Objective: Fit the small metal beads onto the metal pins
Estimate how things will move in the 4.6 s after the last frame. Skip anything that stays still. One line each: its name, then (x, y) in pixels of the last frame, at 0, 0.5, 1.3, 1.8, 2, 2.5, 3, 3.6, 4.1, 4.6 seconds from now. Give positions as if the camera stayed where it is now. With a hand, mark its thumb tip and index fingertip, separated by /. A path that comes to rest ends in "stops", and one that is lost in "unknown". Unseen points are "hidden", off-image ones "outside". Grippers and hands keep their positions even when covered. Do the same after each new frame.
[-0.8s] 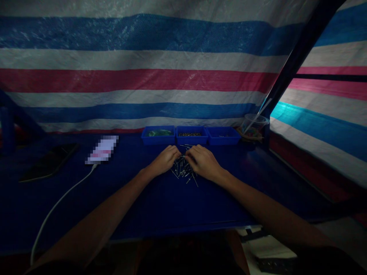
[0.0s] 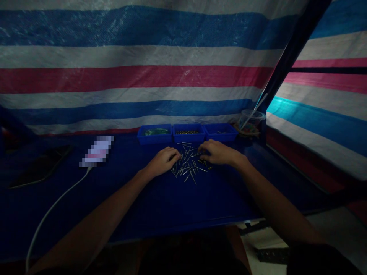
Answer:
metal pin with bead: hidden (190, 144) (207, 112) hidden hidden hidden hidden hidden hidden hidden
metal pin with bead: hidden hidden hidden hidden (190, 149) (192, 146) (205, 106) hidden hidden hidden
left hand: (181, 155)/(180, 159) (182, 157)/(181, 160) (197, 155)/(196, 153) (190, 156)/(193, 156) (190, 153)/(192, 153) (190, 148)/(192, 148) (198, 157)/(201, 154) (196, 166)/(198, 164) (193, 152)/(195, 149) (193, 144)/(195, 150)
right hand: (202, 156)/(199, 153) (195, 149)/(191, 147) (207, 119)/(202, 113) (197, 151)/(194, 149) (192, 154)/(189, 150) (194, 147)/(193, 146) (206, 113)/(206, 111) (198, 145)/(197, 143) (195, 146)/(191, 145) (197, 143)/(197, 147)

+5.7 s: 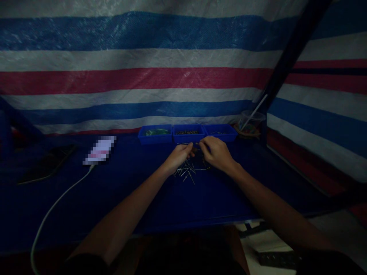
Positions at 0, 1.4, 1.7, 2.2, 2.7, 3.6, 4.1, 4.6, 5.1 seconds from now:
metal pin with bead: (197, 144) (203, 135) (240, 99) hidden hidden hidden hidden hidden hidden
metal pin with bead: hidden hidden hidden hidden hidden hidden hidden (195, 147) (214, 127)
left hand: (194, 144)/(196, 154) (199, 155)/(200, 154) (203, 161)/(204, 157) (192, 153)/(194, 153) (201, 169)/(198, 168) (193, 141)/(197, 150) (199, 160)/(200, 159) (194, 150)/(193, 143) (205, 156)/(207, 156)
right hand: (201, 144)/(200, 147) (206, 135)/(205, 140) (234, 106)/(229, 102) (200, 143)/(197, 144) (200, 145)/(198, 147) (199, 144)/(199, 147) (200, 131)/(201, 128) (198, 151)/(196, 148) (216, 130)/(215, 131)

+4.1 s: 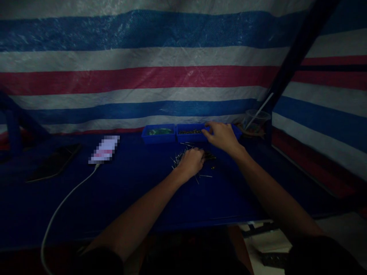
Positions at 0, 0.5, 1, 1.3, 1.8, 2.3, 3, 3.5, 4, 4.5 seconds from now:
metal pin with bead: hidden (199, 146) (219, 127) (211, 111) hidden hidden hidden hidden hidden hidden
metal pin with bead: hidden hidden hidden hidden (197, 142) (203, 138) hidden hidden hidden hidden
metal pin with bead: hidden hidden hidden hidden hidden hidden (200, 146) (206, 139) (205, 135) hidden
left hand: (203, 159)/(203, 158) (198, 149)/(197, 143) (209, 156)/(211, 156) (208, 159)/(211, 159) (197, 146)/(195, 138) (198, 149)/(200, 145) (197, 150)/(199, 147) (191, 148)/(196, 146) (197, 153)/(205, 153) (191, 154)/(201, 151)
right hand: (204, 130)/(205, 128) (202, 150)/(200, 148) (221, 129)/(219, 130) (212, 116)/(212, 113) (199, 150)/(197, 147) (206, 138)/(205, 144) (203, 148)/(199, 144) (210, 137)/(210, 142) (207, 137)/(206, 135) (209, 152)/(204, 151)

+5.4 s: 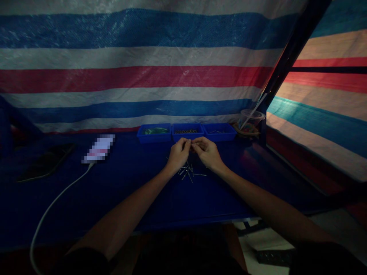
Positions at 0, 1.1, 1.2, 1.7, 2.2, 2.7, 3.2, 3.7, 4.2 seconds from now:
metal pin with bead: (192, 142) (228, 107) (206, 103) hidden hidden hidden hidden hidden hidden
metal pin with bead: hidden hidden hidden hidden hidden hidden (193, 148) (235, 116) (214, 132)
left hand: (190, 141)/(192, 146) (202, 157)/(206, 155) (205, 159)/(209, 157) (185, 139)/(186, 143) (192, 143)/(195, 154) (207, 166)/(207, 165) (192, 148)/(191, 145) (209, 160)/(208, 159) (210, 151)/(209, 154)
right hand: (191, 145)/(192, 144) (224, 111)/(219, 106) (209, 110)/(209, 105) (192, 149)/(191, 145) (198, 142)/(198, 148) (201, 126)/(201, 122) (194, 153)/(194, 153) (234, 117)/(229, 119) (216, 135)/(215, 134)

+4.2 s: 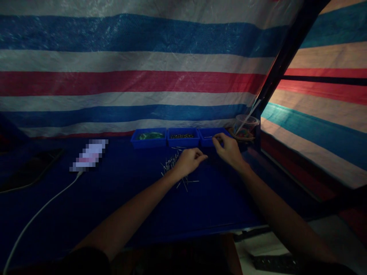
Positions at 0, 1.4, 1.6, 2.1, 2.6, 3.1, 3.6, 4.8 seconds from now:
pile of metal pins: (174, 165) (174, 165) (174, 165) (178, 166) (185, 167) (176, 164) stops
left hand: (206, 157)/(205, 159) (166, 154)/(172, 153) (170, 154)/(174, 150) (180, 172)/(182, 158) (194, 178)/(191, 156) (168, 162)/(172, 160) (169, 167)/(169, 169) (172, 164)/(175, 169)
right hand: (212, 140)/(211, 140) (180, 155)/(181, 152) (177, 159)/(179, 157) (197, 153)/(191, 149) (186, 154)/(183, 152) (188, 159)/(185, 156) (196, 157)/(187, 156) (177, 166)/(178, 170)

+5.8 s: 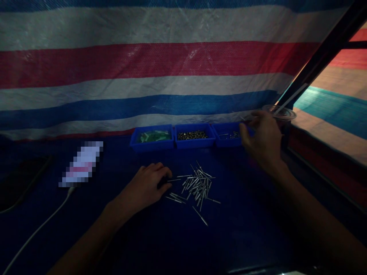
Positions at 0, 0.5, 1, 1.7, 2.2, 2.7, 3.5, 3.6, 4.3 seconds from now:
metal pin: hidden (188, 181) (233, 131) hidden hidden hidden hidden hidden hidden
metal pin: hidden hidden (186, 177) (192, 169) (230, 134) hidden hidden hidden hidden
metal pin: hidden hidden hidden hidden hidden (188, 176) (193, 166) (196, 163) hidden
left hand: (170, 182)/(171, 180) (183, 176)/(181, 187) (179, 176)/(179, 176) (182, 172)/(185, 181) (180, 182)/(181, 185) (182, 175)/(183, 179) (189, 163)/(187, 171) (192, 157)/(191, 167) (190, 162)/(189, 165)
right hand: (241, 129)/(247, 123) (191, 185)/(191, 185) (237, 132)/(242, 125) (203, 164)/(203, 167) (220, 146)/(221, 142) (196, 176)/(194, 175) (199, 170)/(198, 169) (202, 167)/(201, 167) (212, 153)/(214, 145)

